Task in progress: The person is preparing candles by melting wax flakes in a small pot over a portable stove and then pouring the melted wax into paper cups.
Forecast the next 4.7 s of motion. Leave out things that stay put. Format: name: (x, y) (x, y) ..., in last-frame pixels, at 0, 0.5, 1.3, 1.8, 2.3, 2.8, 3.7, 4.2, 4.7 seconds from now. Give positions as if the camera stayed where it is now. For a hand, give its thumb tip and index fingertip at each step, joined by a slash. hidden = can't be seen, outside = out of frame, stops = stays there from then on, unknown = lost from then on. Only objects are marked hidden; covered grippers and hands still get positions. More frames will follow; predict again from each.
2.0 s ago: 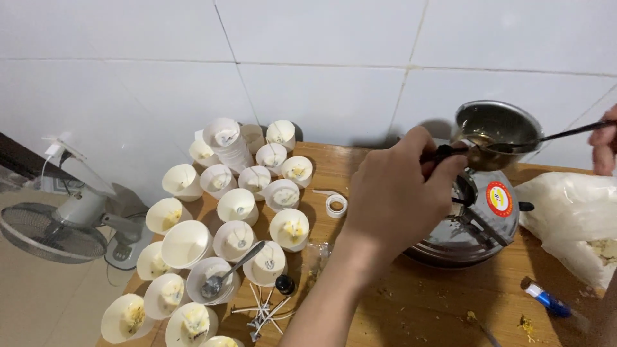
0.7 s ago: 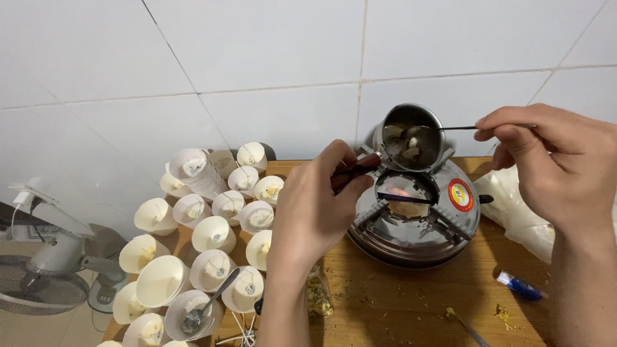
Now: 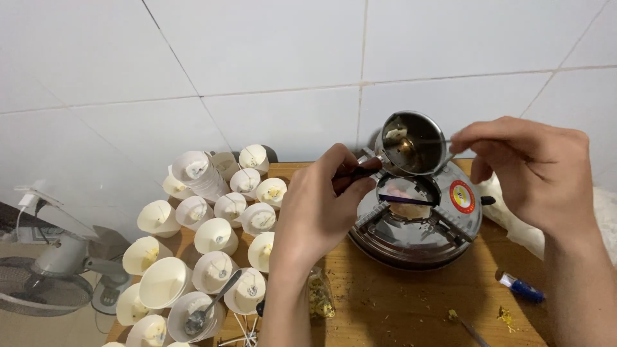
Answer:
small steel pot with wooden handle: (412, 144) (412, 143) (409, 146) (408, 145) (415, 145) (414, 149) (407, 151) (416, 159) (416, 160)
long metal stirring spoon: (453, 142) (451, 134) (462, 150) (456, 152) (470, 128) (466, 139) (464, 145) (481, 144) (483, 144)
left hand: (370, 182)/(360, 181) (369, 181)/(359, 180) (367, 177)/(359, 178) (367, 177)/(360, 179) (364, 183)/(355, 182) (368, 182)/(360, 182) (367, 180)/(357, 185) (374, 182)/(359, 196) (374, 182)/(362, 196)
right hand: (487, 134)/(462, 146) (483, 130)/(462, 141) (498, 127)/(477, 148) (490, 133)/(470, 151) (517, 117)/(486, 136) (502, 121)/(482, 143) (494, 129)/(477, 145) (514, 121)/(498, 130) (516, 121)/(501, 132)

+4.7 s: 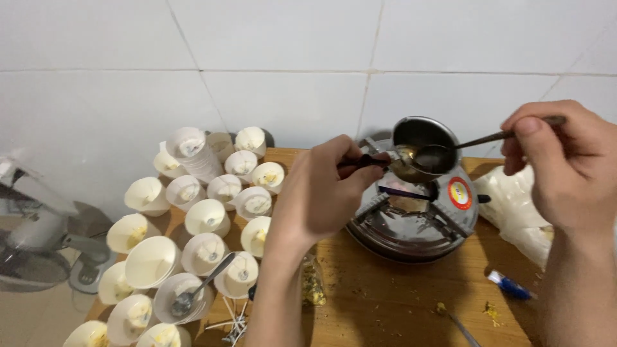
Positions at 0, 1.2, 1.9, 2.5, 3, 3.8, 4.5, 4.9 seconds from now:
small steel pot with wooden handle: (424, 148) (427, 153) (424, 151) (426, 151) (431, 150) (430, 137) (431, 140) (433, 143)
long metal stirring spoon: (490, 139) (482, 152) (479, 146) (483, 146) (488, 134) (491, 121) (507, 112) (491, 129)
left hand: (380, 168)/(366, 182) (380, 172)/(367, 182) (380, 172)/(366, 181) (378, 174)/(370, 180) (378, 178)/(374, 179) (380, 167)/(376, 166) (380, 170)/(373, 171) (382, 171)/(377, 171)
right hand: (525, 117)/(508, 127) (512, 126)/(494, 149) (509, 123)/(492, 143) (515, 119)/(497, 139) (523, 117)/(501, 135) (534, 93)/(517, 107) (566, 86)/(542, 104) (530, 109)/(507, 128)

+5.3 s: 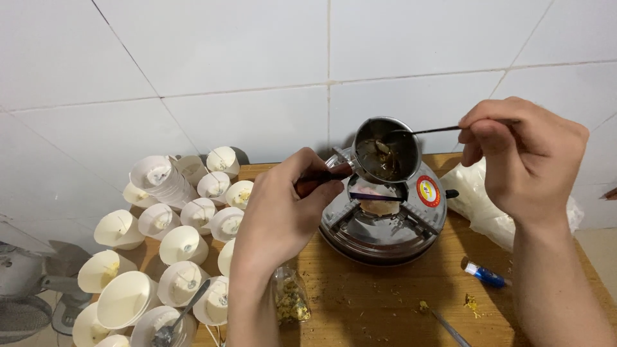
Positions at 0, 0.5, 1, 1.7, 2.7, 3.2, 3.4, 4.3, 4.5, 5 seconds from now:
small steel pot with wooden handle: (387, 150) (385, 152) (387, 154) (387, 155) (389, 157) (387, 160) (392, 162) (390, 164) (395, 163) (395, 167)
long metal stirring spoon: (445, 129) (436, 134) (436, 147) (427, 153) (422, 147) (425, 156) (435, 139) (437, 148) (427, 142) (433, 139)
left hand: (340, 184)/(339, 182) (340, 185)/(337, 184) (343, 185)/(341, 181) (343, 186)/(343, 183) (345, 188)/(344, 187) (344, 188)/(343, 186) (348, 192)/(350, 186) (345, 193)/(352, 187) (348, 194)/(349, 193) (346, 197)/(337, 201)
right hand: (482, 109)/(464, 133) (464, 119)/(445, 141) (461, 125)/(450, 148) (448, 141)/(433, 156) (445, 135)/(429, 155) (448, 133)/(436, 152) (457, 122)/(444, 141) (454, 126)/(445, 147) (450, 127)/(434, 145) (460, 125)/(443, 143)

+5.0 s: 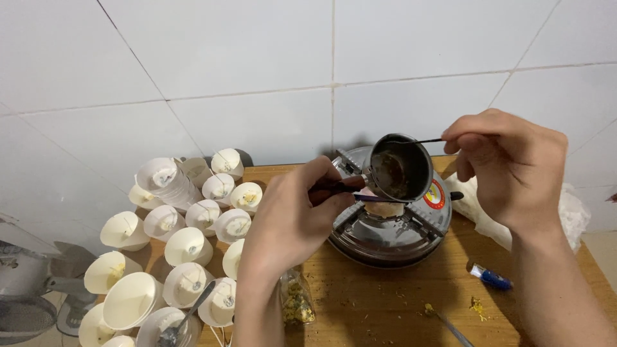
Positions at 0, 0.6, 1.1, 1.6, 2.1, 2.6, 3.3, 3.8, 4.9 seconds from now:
small steel pot with wooden handle: (400, 168) (393, 158) (386, 149) (388, 152) (380, 149) (383, 149) (388, 155) stops
long metal stirring spoon: (439, 140) (446, 146) (427, 131) (457, 115) (424, 137) (448, 117) (425, 134) (431, 149) (438, 142)
left hand: (351, 197)/(342, 201) (347, 191)/(347, 189) (342, 186)/(337, 184) (343, 187)/(337, 186) (341, 183)/(330, 186) (342, 179)/(333, 187) (348, 185)/(345, 183) (347, 186)/(344, 186) (349, 191)/(350, 185)
right hand: (466, 126)/(449, 144) (473, 116)/(457, 138) (459, 107)/(447, 117) (504, 90)/(483, 108) (445, 114)/(434, 128) (495, 88)/(476, 106) (448, 119)/(435, 133) (449, 127)/(437, 147) (470, 112)/(456, 136)

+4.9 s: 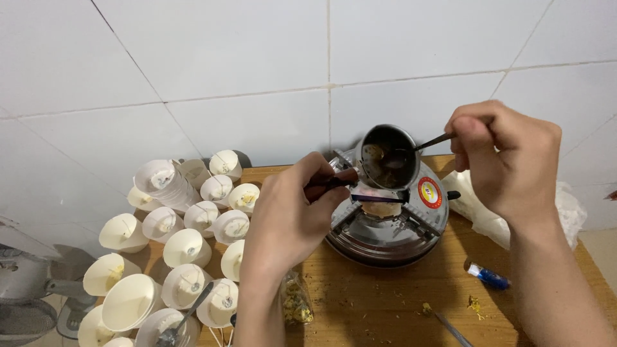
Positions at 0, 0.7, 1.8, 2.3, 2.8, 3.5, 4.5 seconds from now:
small steel pot with wooden handle: (388, 157) (379, 151) (378, 148) (379, 152) (381, 155) stops
long metal stirring spoon: (434, 142) (428, 127) (422, 132) (440, 126) (427, 136) (420, 154) (427, 146)
left hand: (346, 191)/(346, 186) (338, 187)/(332, 184) (337, 188)/(330, 182) (339, 190)/(331, 186) stops
right hand: (465, 112)/(451, 136) (463, 99)/(450, 111) (450, 108)/(441, 117) (480, 107)/(460, 122) (452, 118)/(439, 136) (441, 129)/(428, 148) (444, 127)/(437, 150)

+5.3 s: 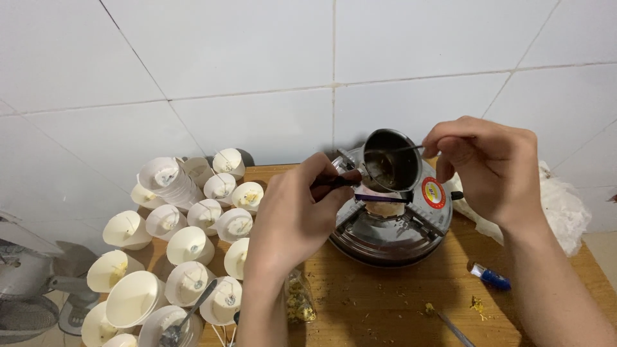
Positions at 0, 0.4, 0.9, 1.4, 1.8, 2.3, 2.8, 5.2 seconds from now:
small steel pot with wooden handle: (390, 161) (402, 150) (407, 152) (407, 159) (405, 160) (405, 157) (406, 180) (343, 328)
long metal stirring spoon: (424, 146) (435, 132) (443, 132) (445, 140) (440, 138) (448, 144) (447, 153) outside
left hand: (348, 191)/(343, 193) (363, 177)/(354, 187) (362, 185)/(359, 187) (362, 188)/(357, 192) (363, 190)/(357, 192) (363, 187)/(356, 192) (367, 228)/(357, 231) outside
right hand: (446, 130)/(431, 152) (459, 115)/(443, 132) (470, 113)/(453, 130) (467, 112)/(452, 133) (463, 113)/(449, 135) (469, 118)/(456, 133) (498, 139)/(473, 143) unknown

